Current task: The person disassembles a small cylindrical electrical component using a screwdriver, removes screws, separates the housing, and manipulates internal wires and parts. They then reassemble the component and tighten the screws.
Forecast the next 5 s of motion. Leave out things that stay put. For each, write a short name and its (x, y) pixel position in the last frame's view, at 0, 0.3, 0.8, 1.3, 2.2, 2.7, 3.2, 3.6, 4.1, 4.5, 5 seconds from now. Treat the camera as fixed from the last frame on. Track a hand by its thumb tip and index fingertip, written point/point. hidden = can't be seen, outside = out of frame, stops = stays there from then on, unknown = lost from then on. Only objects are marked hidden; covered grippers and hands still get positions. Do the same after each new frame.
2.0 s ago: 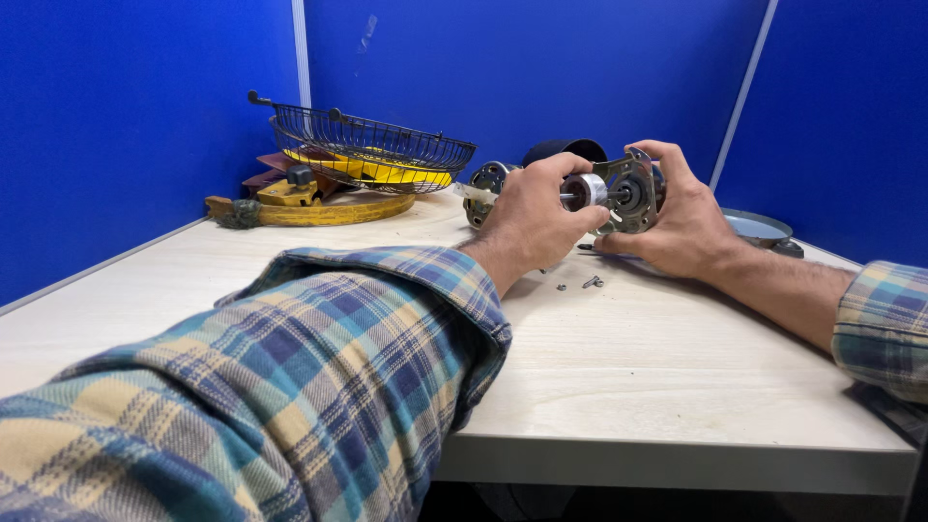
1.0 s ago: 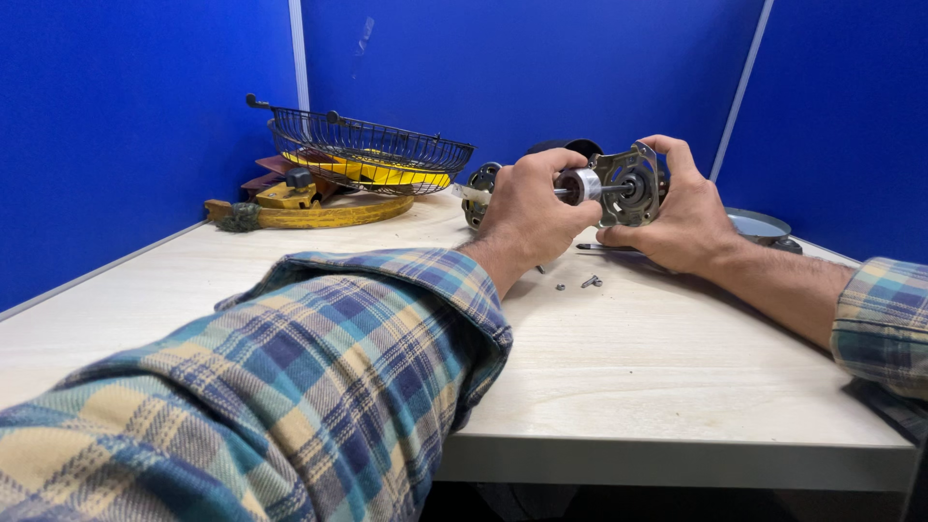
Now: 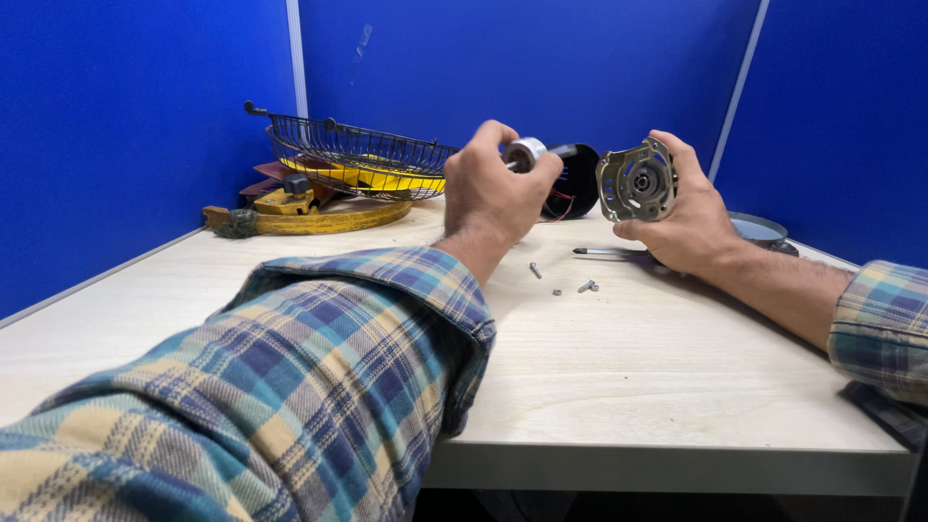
silver rotor with shaft: (526, 155) (458, 153) (587, 188) (614, 206) (728, 209) (740, 222) (779, 224) stops
metal motor end cover: (638, 183) (644, 178) (638, 169) (621, 177) (708, 215) (720, 228) (748, 226) stops
motor housing with stator: (487, 202) (487, 202) (487, 202) (487, 202) (487, 202) (501, 204) (512, 206) (511, 204) (595, 197) (605, 197) (608, 193)
left hand: (549, 154)/(524, 144) (482, 142)/(453, 137) (626, 200)/(606, 180) (627, 226)/(621, 174) (576, 205)/(572, 190) (553, 173)/(552, 157) (527, 192)/(469, 157) (536, 205)/(485, 188) (605, 204)/(580, 181) (614, 206)/(584, 173) (611, 208)/(580, 160)
right hand: (620, 230)/(658, 136) (631, 222)/(667, 123) (633, 199)/(635, 184) (629, 172)/(610, 204) (749, 194)/(752, 215) (759, 204)/(769, 227) (786, 206)/(841, 196) (756, 161)/(757, 152) (628, 155)/(620, 151) (622, 161)/(599, 178) (627, 167)/(601, 165)

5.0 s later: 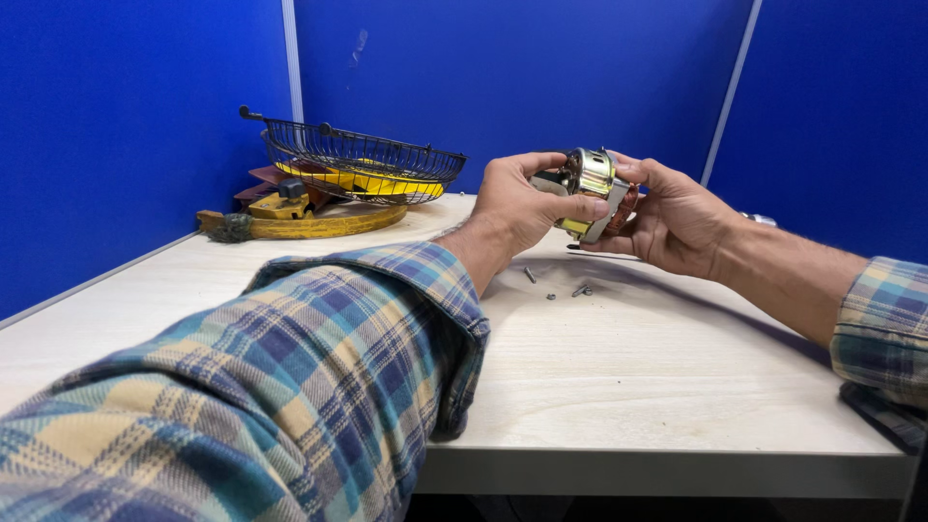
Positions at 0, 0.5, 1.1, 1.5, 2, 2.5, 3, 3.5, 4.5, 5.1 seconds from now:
motor housing with stator: (593, 194) (556, 184) (580, 201) (561, 209) (518, 196) (508, 194) (510, 197) (511, 200) (505, 196) (505, 195)
red and black screwdriver: (648, 253) (648, 253) (648, 253) (648, 253) (650, 244) (632, 214) (630, 232) (630, 229) (624, 221) (625, 222)
black plastic motor cover: (555, 179) (555, 179) (555, 179) (568, 162) (538, 170) (529, 173) (541, 171) (550, 176) stops
left hand: (600, 211)/(569, 164) (578, 228)/(545, 142) (561, 147)/(556, 165) (572, 152)/(573, 187) (510, 147)/(478, 192) (492, 147)/(481, 188) (499, 151)/(463, 190) (504, 155)/(465, 189) (484, 153)/(451, 195) (482, 152)/(458, 194)
right hand: (615, 171)/(590, 169) (606, 164)/(575, 180) (618, 185)/(608, 160) (609, 175)/(600, 155) (656, 258)/(641, 234) (637, 219)/(624, 207) (634, 240)/(618, 230) (669, 222)/(629, 232) (652, 219)/(643, 221) (656, 219)/(645, 220)

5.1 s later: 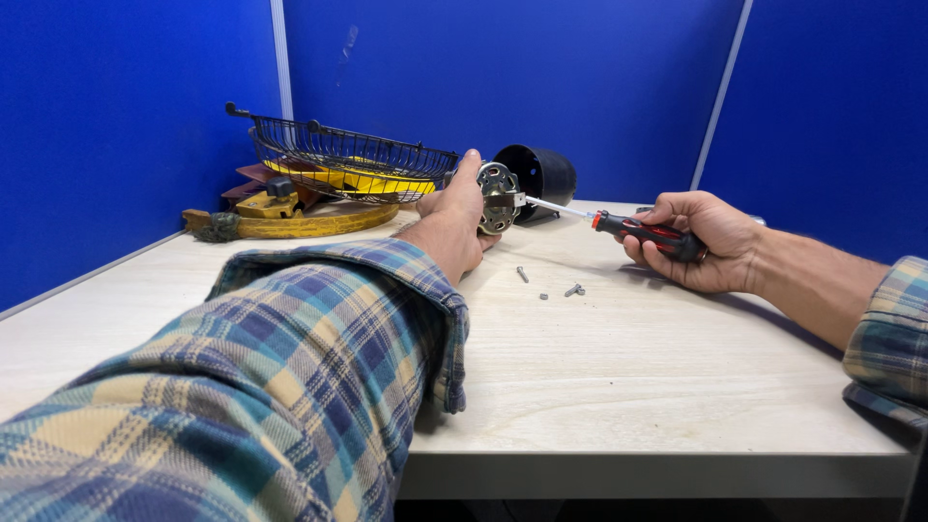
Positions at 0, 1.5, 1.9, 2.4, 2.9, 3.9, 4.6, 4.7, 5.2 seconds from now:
motor housing with stator: (494, 197) (493, 202) (489, 197) (498, 199) (509, 197) hidden (516, 198) stops
red and black screwdriver: (610, 223) (606, 227) (604, 218) (600, 239) (648, 262) (644, 263) (631, 262) stops
left hand: (471, 154)/(449, 196) (491, 159)/(450, 190) (484, 156)/(445, 191) (495, 160)/(454, 189) (509, 166)/(465, 191) unknown
right hand: (645, 220)/(634, 220) (638, 216)/(636, 234) (642, 205)/(621, 229) (590, 233)/(590, 237) (578, 228)/(579, 244) (557, 230)/(569, 223) (566, 232)/(569, 250) (562, 240)/(574, 251) (562, 229)/(565, 246)

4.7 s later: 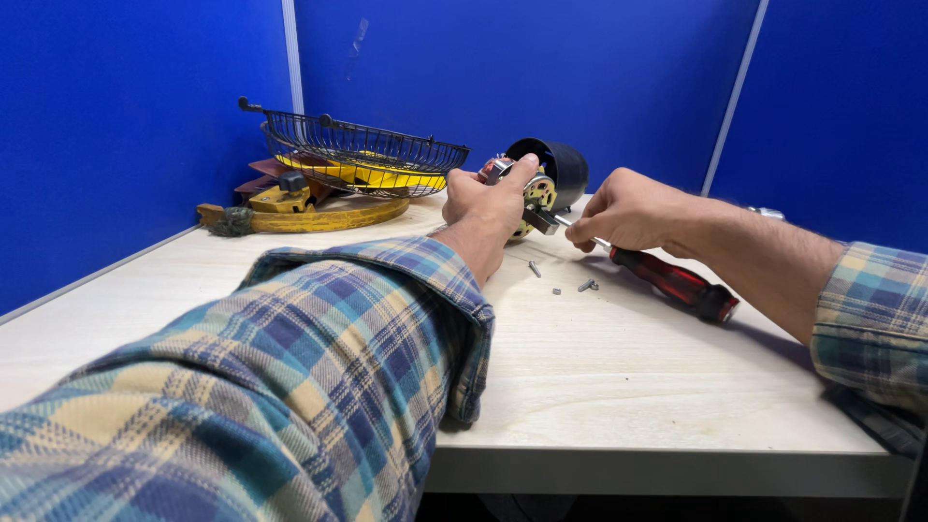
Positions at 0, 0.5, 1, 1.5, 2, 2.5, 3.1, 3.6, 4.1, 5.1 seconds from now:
red and black screwdriver: (638, 261) (643, 257) (646, 261) (647, 259) (651, 256) (652, 255) (649, 257) (630, 283) stops
right hand: (570, 236)/(583, 248) (571, 225)/(574, 243) (580, 217)/(580, 248) (574, 231)/(576, 242) (578, 226)/(580, 238) (578, 226)/(581, 241) (584, 222)/(584, 230) (572, 243)/(582, 242) (567, 211)/(566, 225) (567, 215)/(567, 223)

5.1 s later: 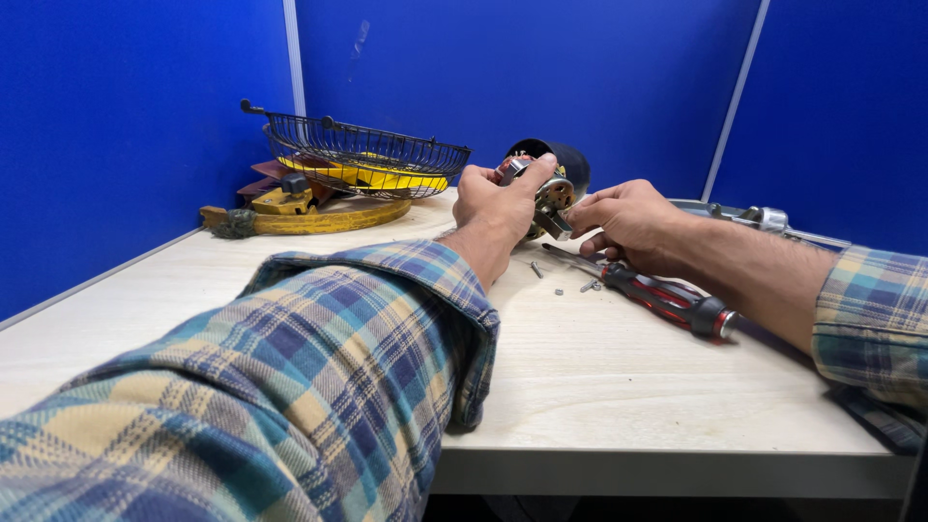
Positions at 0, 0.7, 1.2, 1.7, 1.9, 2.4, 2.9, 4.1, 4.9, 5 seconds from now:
motor housing with stator: (541, 194) (540, 194) (542, 195) (528, 194) (526, 192) (525, 194) (523, 194) (509, 185) (520, 185) (520, 185)
red and black screwdriver: (632, 284) (632, 284) (632, 284) (632, 284) (632, 284) (632, 284) (654, 256) (628, 251) (649, 264) (649, 265)
small screw: hidden hidden hidden (580, 242) (609, 234) (623, 244) hidden hidden hidden hidden
left hand: (549, 162)/(509, 184) (549, 160)/(510, 182) (550, 162)/(511, 184) (528, 159)/(488, 190) (529, 161)/(486, 193) (525, 161)/(480, 193) (523, 158)/(475, 192) (524, 155)/(475, 193) (544, 157)/(480, 191) (543, 156)/(481, 192)
right hand: (569, 215)/(568, 223) (572, 215)/(565, 231) (574, 219)/(576, 232) (595, 246)/(592, 249) (618, 235)/(624, 242) (629, 221)/(641, 229) (604, 233)/(621, 257) (584, 239)/(588, 244) (558, 220)/(563, 240) (563, 222)/(577, 241)

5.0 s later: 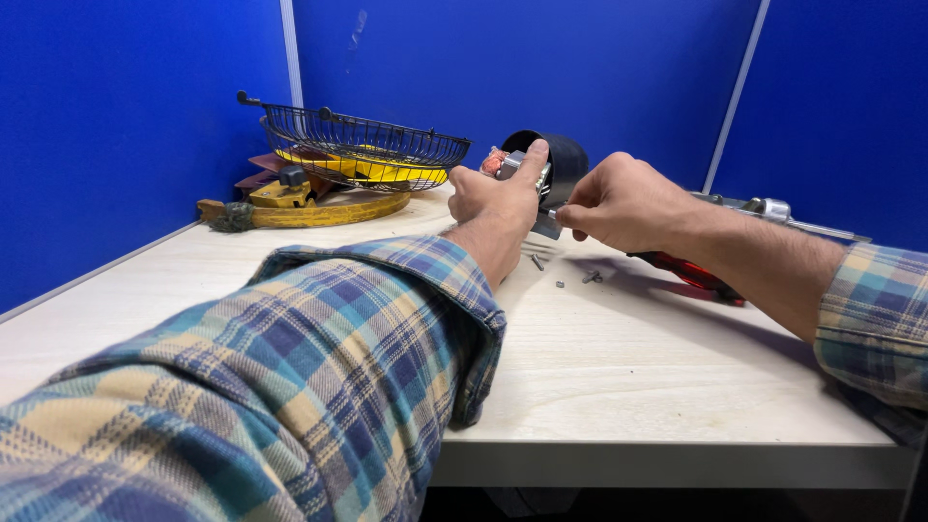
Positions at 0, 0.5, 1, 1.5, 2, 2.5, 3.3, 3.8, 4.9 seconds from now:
motor housing with stator: (521, 177) (521, 177) (526, 178) (523, 178) (524, 177) (524, 174) (528, 172) (529, 172) (539, 177)
red and black screwdriver: (650, 258) (650, 262) (668, 263) (674, 272) (662, 263) (659, 260) stops
left hand: (545, 148)/(481, 184) (543, 148)/(481, 185) (548, 149)/(488, 184) (546, 152)/(487, 187) (546, 150)/(489, 186) (549, 145)/(486, 182) (551, 145)/(490, 180) (552, 144)/(492, 180) (560, 137)/(510, 183)
right hand: (563, 214)/(578, 234) (564, 216)/(573, 249) (565, 227)/(576, 233) (564, 235)/(578, 229) (569, 235)/(583, 233) (573, 232)/(586, 233) (568, 228)/(586, 245) (565, 226)/(581, 236) (569, 194)/(569, 209)

